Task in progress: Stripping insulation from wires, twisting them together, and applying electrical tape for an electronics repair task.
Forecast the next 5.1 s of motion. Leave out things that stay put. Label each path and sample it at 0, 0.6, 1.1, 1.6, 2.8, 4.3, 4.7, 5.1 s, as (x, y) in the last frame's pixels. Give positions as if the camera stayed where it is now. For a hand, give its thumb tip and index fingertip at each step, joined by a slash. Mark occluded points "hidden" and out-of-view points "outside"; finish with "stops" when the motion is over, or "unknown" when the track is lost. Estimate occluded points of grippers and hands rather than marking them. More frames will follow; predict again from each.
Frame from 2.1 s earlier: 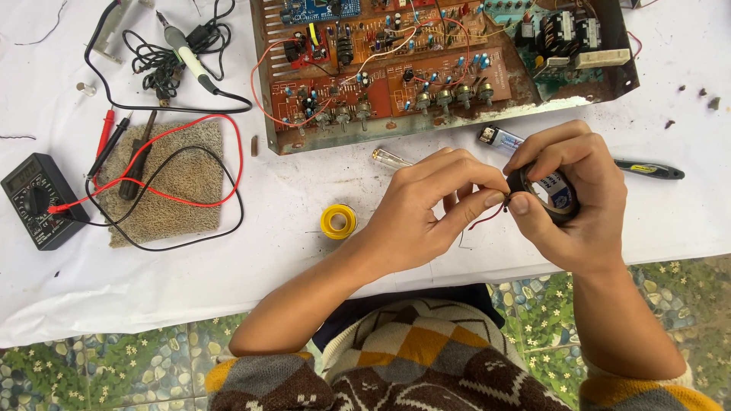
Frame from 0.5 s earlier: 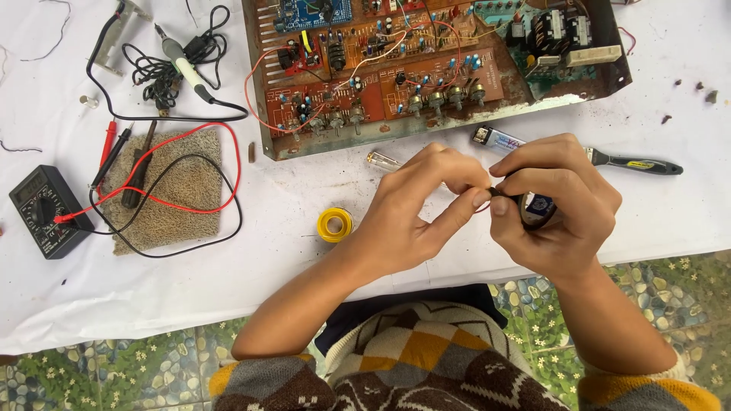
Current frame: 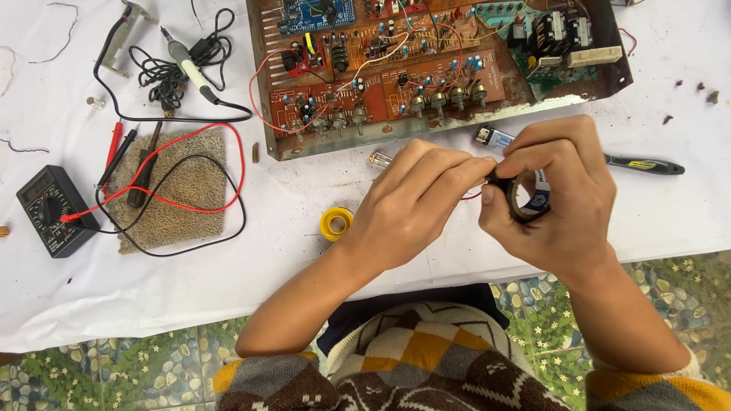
black electrical tape roll: (528, 194) (513, 176) (520, 202) (499, 169) (482, 202) (506, 221) (502, 207) (506, 212)
spliced red and white wire: (484, 184) (471, 181) (490, 214) (479, 169) (482, 166) (483, 194) (486, 176) (489, 181)
left hand: (467, 180)/(493, 161) (472, 180)/(469, 176) (492, 209)/(488, 216) (476, 171)/(482, 172) (480, 166)/(463, 160) (479, 195)/(471, 199) (480, 181)/(474, 182) (481, 185)/(473, 175)
right hand: (486, 184)/(507, 166) (482, 176)/(516, 146) (507, 159)/(509, 184) (525, 135)/(516, 120) (493, 170)/(506, 162) (532, 194)/(486, 159) (504, 203)/(507, 154) (505, 207)/(499, 183)

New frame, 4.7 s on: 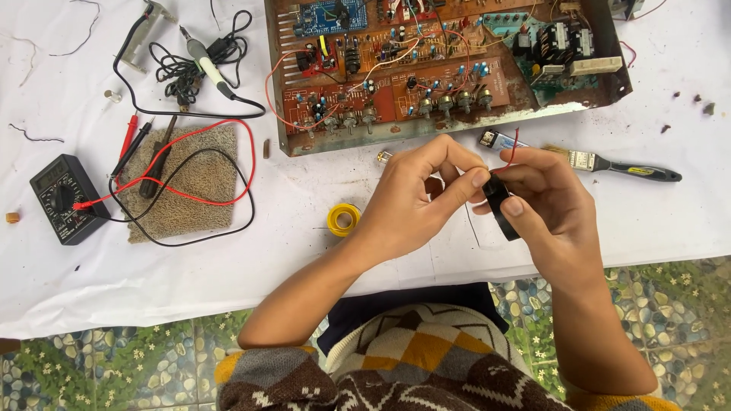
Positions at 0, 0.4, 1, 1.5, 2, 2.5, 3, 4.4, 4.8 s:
black electrical tape roll: (503, 208) (507, 213) (504, 217) (505, 211) (517, 204) (500, 212) (505, 210) (526, 192) (521, 209)
spliced red and white wire: (489, 175) (491, 180) (491, 185) (499, 185) (507, 182) (492, 187) (495, 179) (500, 180) (492, 190)
left hand: (483, 179)/(477, 180) (484, 184)/(476, 174) (488, 196)/(483, 186) (480, 193)/(498, 184) (484, 191)/(507, 160) (478, 190)/(476, 188) (477, 186)/(479, 180) (477, 185)/(492, 165) (486, 202)/(473, 202)
right hand: (505, 203)/(509, 157) (505, 208)/(500, 184) (495, 213)/(485, 204) (505, 196)/(488, 184) (522, 185)/(498, 174) (493, 208)/(487, 186) (493, 221)/(491, 192) (494, 200)/(512, 143) (495, 201)/(500, 166)

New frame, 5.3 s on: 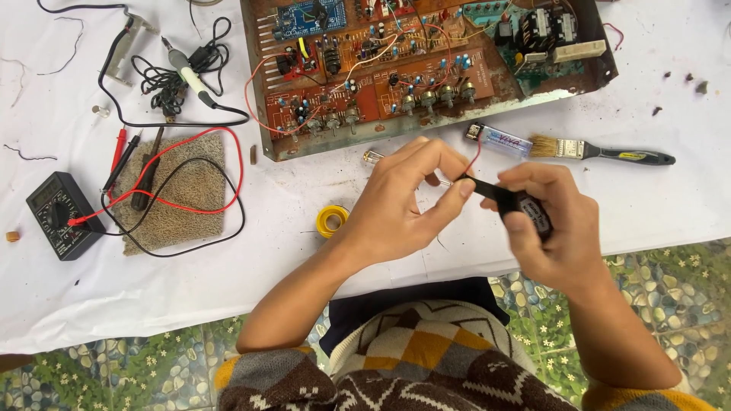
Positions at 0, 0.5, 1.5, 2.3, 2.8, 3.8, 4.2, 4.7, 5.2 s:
black electrical tape roll: (527, 216) (511, 172) (520, 108) outside outside stops
spliced red and white wire: (463, 177) (475, 167) (483, 158) (442, 184) (460, 201) (463, 220) (457, 234) (472, 233) (489, 229)
left hand: (465, 188)/(459, 188) (481, 167)/(480, 176) (497, 160)/(493, 160) (453, 189)/(453, 178) (467, 208)/(467, 204) (459, 232)/(463, 220) (450, 248)/(454, 232) (471, 245)/(479, 235) (484, 240)/(494, 234)
right hand: (506, 212)/(509, 176) (535, 151)/(491, 159) (561, 79)/(522, 101) outside (602, 190)/(591, 169) (494, 233)/(515, 220) (501, 234)/(519, 221) (569, 241)/(534, 215) (500, 238)/(496, 220)

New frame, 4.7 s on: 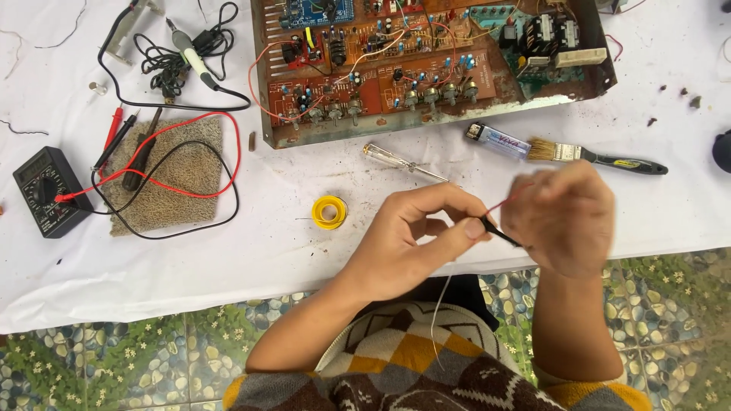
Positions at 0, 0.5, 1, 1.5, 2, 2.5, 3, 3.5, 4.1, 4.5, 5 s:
spliced red and white wire: (480, 220) (496, 218) (510, 232) (514, 216) (467, 197) (468, 208) (448, 196) (444, 191) (447, 201) (439, 209) (455, 222)
left hand: (478, 232)/(486, 223) (493, 225)/(503, 220) (499, 235)/(500, 233) (490, 233)/(507, 221) (444, 206)/(453, 189) (455, 213)/(458, 199) (441, 196)/(430, 185) (438, 209)/(438, 189) (439, 216)/(442, 203) (431, 209)/(439, 207) (450, 225)/(456, 222)
right hand: (576, 232)/(541, 206) (504, 230)/(501, 211) (517, 248)/(521, 230) (526, 216)/(529, 208) (465, 207)/(470, 191) (471, 212)/(473, 200) (452, 206)/(464, 199) (448, 201)/(471, 177) (450, 209)/(455, 199) (446, 220)/(452, 212) (462, 235)/(466, 228)

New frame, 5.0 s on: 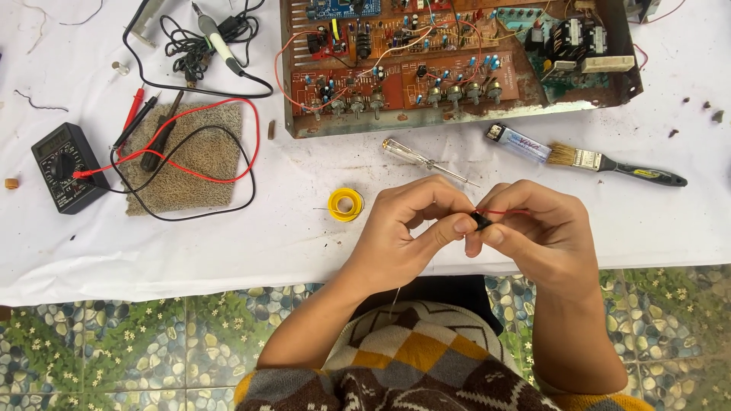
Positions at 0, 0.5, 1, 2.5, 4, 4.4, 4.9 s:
spliced red and white wire: (479, 218) (476, 205) (484, 213) (480, 210) (493, 212) (486, 204) (470, 206)
left hand: (476, 219)/(481, 217) (472, 215)/(466, 212) (475, 214)/(475, 214) (470, 204)/(479, 201) (481, 219)/(485, 202) (476, 211)/(479, 200) (463, 213)/(468, 204)
right hand: (483, 231)/(486, 225) (484, 222)/(506, 207) (504, 200)/(504, 190) (499, 212)/(489, 206) (509, 212)/(515, 207) (501, 205)/(503, 200) (487, 214)/(486, 198)

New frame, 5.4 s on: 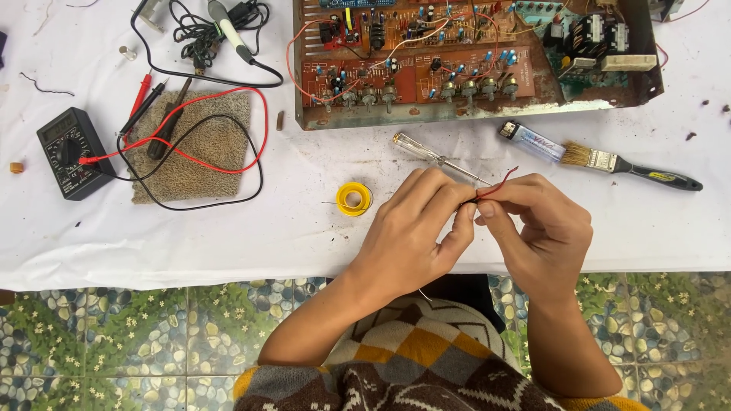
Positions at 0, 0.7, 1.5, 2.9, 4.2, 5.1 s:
spliced red and white wire: (475, 200) (477, 207) (486, 208) (476, 215) (484, 227) (479, 221)
left hand: (467, 209)/(476, 194) (471, 204)/(480, 204) (480, 213)/(481, 215) (479, 220)/(478, 214) (482, 226)/(477, 227) (480, 235)/(462, 234)
right hand: (480, 209)/(488, 197) (485, 208)/(480, 210) (493, 214)/(488, 216) (482, 223)/(486, 212) (497, 218)/(487, 219) (494, 213)/(492, 211)

